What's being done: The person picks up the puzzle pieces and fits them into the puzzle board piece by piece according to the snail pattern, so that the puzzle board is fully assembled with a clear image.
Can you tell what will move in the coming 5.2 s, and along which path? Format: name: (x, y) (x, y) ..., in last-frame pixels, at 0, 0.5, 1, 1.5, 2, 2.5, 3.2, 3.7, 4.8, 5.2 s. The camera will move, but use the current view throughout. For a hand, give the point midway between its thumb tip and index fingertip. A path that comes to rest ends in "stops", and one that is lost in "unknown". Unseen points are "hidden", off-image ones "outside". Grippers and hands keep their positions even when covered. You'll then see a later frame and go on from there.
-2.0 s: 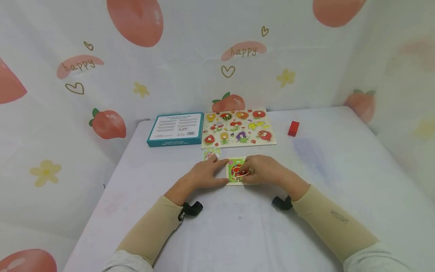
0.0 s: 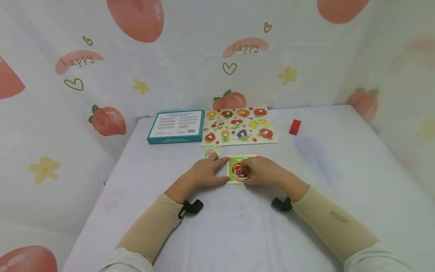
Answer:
green and red corner jigsaw piece: hidden hidden hidden hidden hidden (282, 174) (282, 173) (281, 169) (263, 167) (256, 171)
right hand: (240, 180) (241, 179) (241, 182) (241, 179) (242, 174) (258, 166) (281, 173) (282, 173) (263, 171) (255, 175)

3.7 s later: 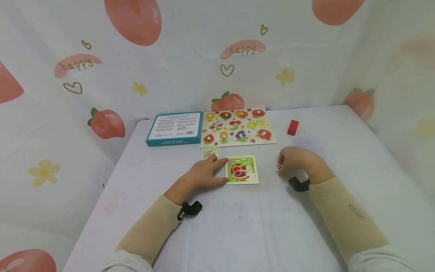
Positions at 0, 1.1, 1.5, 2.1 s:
green and red corner jigsaw piece: (279, 169) (261, 168) (254, 172) (252, 174)
right hand: (280, 173) (261, 171) (254, 176) (250, 178)

